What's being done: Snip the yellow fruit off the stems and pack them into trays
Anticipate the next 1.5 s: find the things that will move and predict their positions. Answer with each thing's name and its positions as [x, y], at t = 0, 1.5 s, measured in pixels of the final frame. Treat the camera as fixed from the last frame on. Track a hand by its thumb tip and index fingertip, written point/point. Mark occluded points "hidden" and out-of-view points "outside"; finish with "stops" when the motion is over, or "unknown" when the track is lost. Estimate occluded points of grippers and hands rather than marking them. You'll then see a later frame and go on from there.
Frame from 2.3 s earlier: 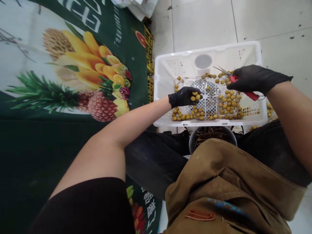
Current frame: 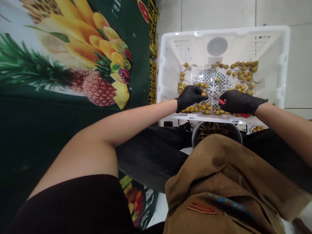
red-handled scissors: [222, 101] [254, 68]
sprig of yellow fruit: [203, 90] [210, 91]
left hand: [208, 98]/[203, 97] [221, 87]/[215, 91]
right hand: [222, 107]/[222, 107] [242, 78]/[250, 81]

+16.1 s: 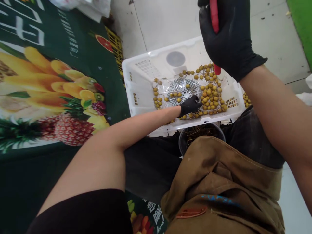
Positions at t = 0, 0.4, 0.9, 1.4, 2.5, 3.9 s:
red-handled scissors: [214, 14] [207, 17] [218, 34] [209, 43] [205, 59] [189, 99]
clear tray full of yellow fruit: [211, 98] [211, 98] [196, 92] [197, 99] [210, 98] [210, 98]
left hand: [202, 104]/[199, 102] [207, 92]/[200, 90] [191, 91]/[185, 89] [192, 95]/[188, 93] [177, 102]/[179, 98] [174, 83]/[171, 96]
right hand: [200, 10]/outside [194, 19]/[192, 19] [199, 48]/[206, 40] [205, 58]/[205, 53] [203, 73]/[202, 66] [190, 104]/[192, 106]

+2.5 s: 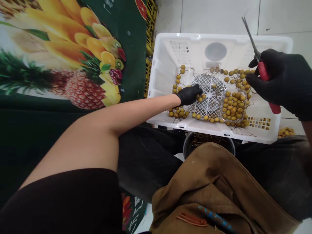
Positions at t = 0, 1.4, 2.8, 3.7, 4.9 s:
red-handled scissors: [262, 67] [216, 102] [226, 100] [249, 74] [271, 61]
sprig of yellow fruit: [201, 97] [200, 94] [202, 86] [202, 96] [228, 99]
left hand: [197, 98]/[201, 95] [206, 79]/[197, 92] [215, 72]/[203, 84] [203, 97]/[203, 92] [222, 101]/[232, 94]
right hand: [249, 81]/[254, 74] [215, 108]/[217, 111] [219, 106]/[224, 110] [237, 79]/[238, 86] [253, 69]/[256, 70]

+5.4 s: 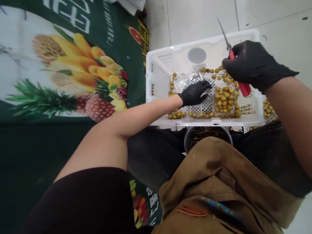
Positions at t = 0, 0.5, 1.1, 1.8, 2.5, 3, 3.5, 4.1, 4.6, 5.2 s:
red-handled scissors: [232, 55] [220, 64] [214, 73] [214, 76] [194, 107] [193, 109] [193, 111] [198, 110] [197, 114] [216, 91]
sprig of yellow fruit: [172, 92] [174, 96] [177, 99] [171, 90] [169, 98] [173, 102] [174, 105] [179, 95] [181, 99] [196, 100]
right hand: [229, 63]/[231, 68] [216, 72]/[222, 74] [210, 79]/[216, 81] [211, 82]/[215, 83] [188, 114]/[198, 115] [189, 117]/[196, 119] [192, 117]/[196, 120] [195, 116]/[200, 116] [198, 120]/[201, 116] [214, 98]/[221, 97]

